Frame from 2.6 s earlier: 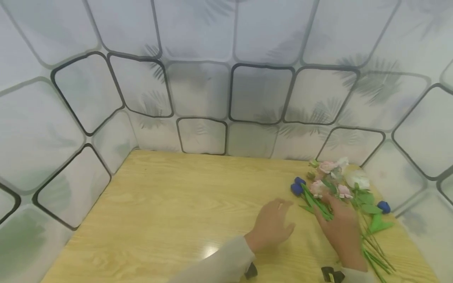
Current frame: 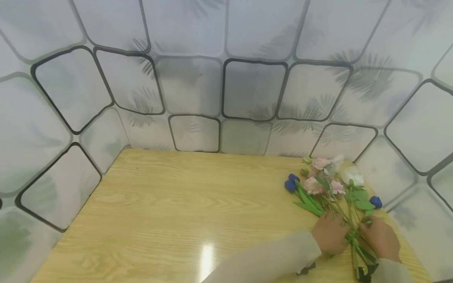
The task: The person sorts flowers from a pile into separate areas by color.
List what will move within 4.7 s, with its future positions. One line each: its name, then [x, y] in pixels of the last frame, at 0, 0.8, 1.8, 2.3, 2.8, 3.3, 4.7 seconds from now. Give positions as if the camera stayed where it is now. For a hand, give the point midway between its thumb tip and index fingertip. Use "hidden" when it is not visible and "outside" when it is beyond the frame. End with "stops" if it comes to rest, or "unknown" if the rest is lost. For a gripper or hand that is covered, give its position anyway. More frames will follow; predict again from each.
white flower with bare stem: [338, 163] [346, 153] [296, 123] [248, 116] [211, 121] [179, 127] [133, 164]
left hand: [348, 235] [352, 217] [316, 173] [264, 166] [226, 164] [188, 170] [124, 195]
right hand: [361, 223] [371, 217] [315, 195] [262, 190] [224, 196] [186, 200] [115, 222]

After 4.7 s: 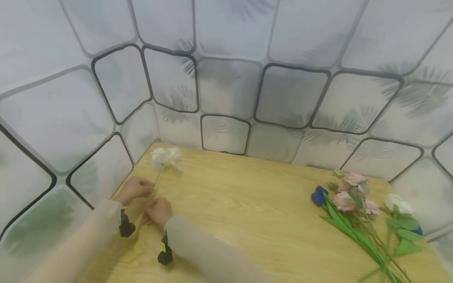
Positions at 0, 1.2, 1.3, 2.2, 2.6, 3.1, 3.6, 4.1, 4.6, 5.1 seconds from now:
left hand: [154, 187] [141, 191] [141, 189] [183, 170] [228, 174] [290, 195] [333, 217] [358, 230] [366, 231] [364, 234]
right hand: [145, 212] [139, 214] [139, 213] [195, 197] [251, 199] [321, 210] [368, 213] [371, 223] [369, 227] [369, 227]

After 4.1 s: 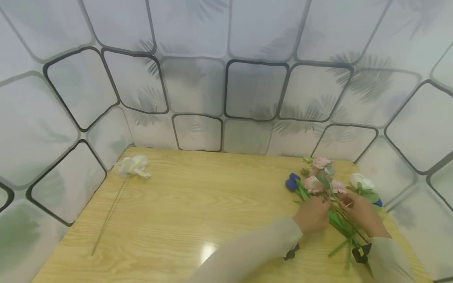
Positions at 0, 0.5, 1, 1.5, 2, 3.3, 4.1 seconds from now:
left hand: [326, 211] [334, 211] [332, 214] [332, 209] [342, 227] [339, 230] [327, 233]
right hand: [338, 202] [337, 207] [337, 206] [337, 199] [334, 200] [328, 196] [317, 198]

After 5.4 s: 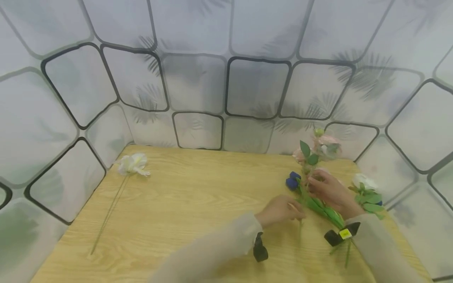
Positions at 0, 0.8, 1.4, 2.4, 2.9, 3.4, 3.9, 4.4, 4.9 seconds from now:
pink rose sprig with leaves: [310, 159] [275, 151] [235, 150] [180, 160] [163, 165] [156, 169] stops
left hand: [303, 214] [267, 203] [232, 202] [176, 212] [160, 214] [151, 215] [146, 215] stops
right hand: [307, 179] [273, 169] [236, 170] [180, 178] [163, 185] [156, 188] [155, 187] [155, 187] [155, 191]

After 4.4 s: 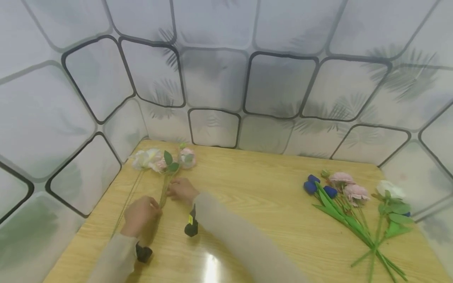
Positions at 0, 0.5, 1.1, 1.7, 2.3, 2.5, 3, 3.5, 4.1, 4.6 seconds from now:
blue tulip: [324, 199] [324, 199] [324, 199] [324, 199] [324, 199] [324, 199] [324, 199] [329, 198] [329, 199] [334, 193]
left hand: [159, 212] [160, 212] [162, 197] [196, 195] [260, 210] [284, 214] [321, 217] [337, 220] [332, 223] [338, 215]
right hand: [170, 185] [169, 188] [178, 186] [215, 184] [302, 197] [325, 203] [346, 217] [349, 222] [348, 223] [343, 209]

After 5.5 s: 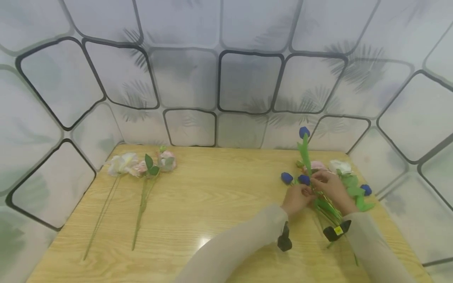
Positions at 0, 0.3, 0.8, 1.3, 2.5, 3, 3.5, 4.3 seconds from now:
blue tulip: [307, 164] [310, 166] [300, 168] [270, 163] [191, 178] [181, 182] [181, 183] [175, 182]
left hand: [314, 195] [309, 197] [297, 195] [267, 189] [191, 205] [180, 211] [177, 213] [172, 215]
right hand: [310, 178] [308, 177] [297, 179] [270, 174] [194, 189] [186, 196] [185, 199] [179, 199]

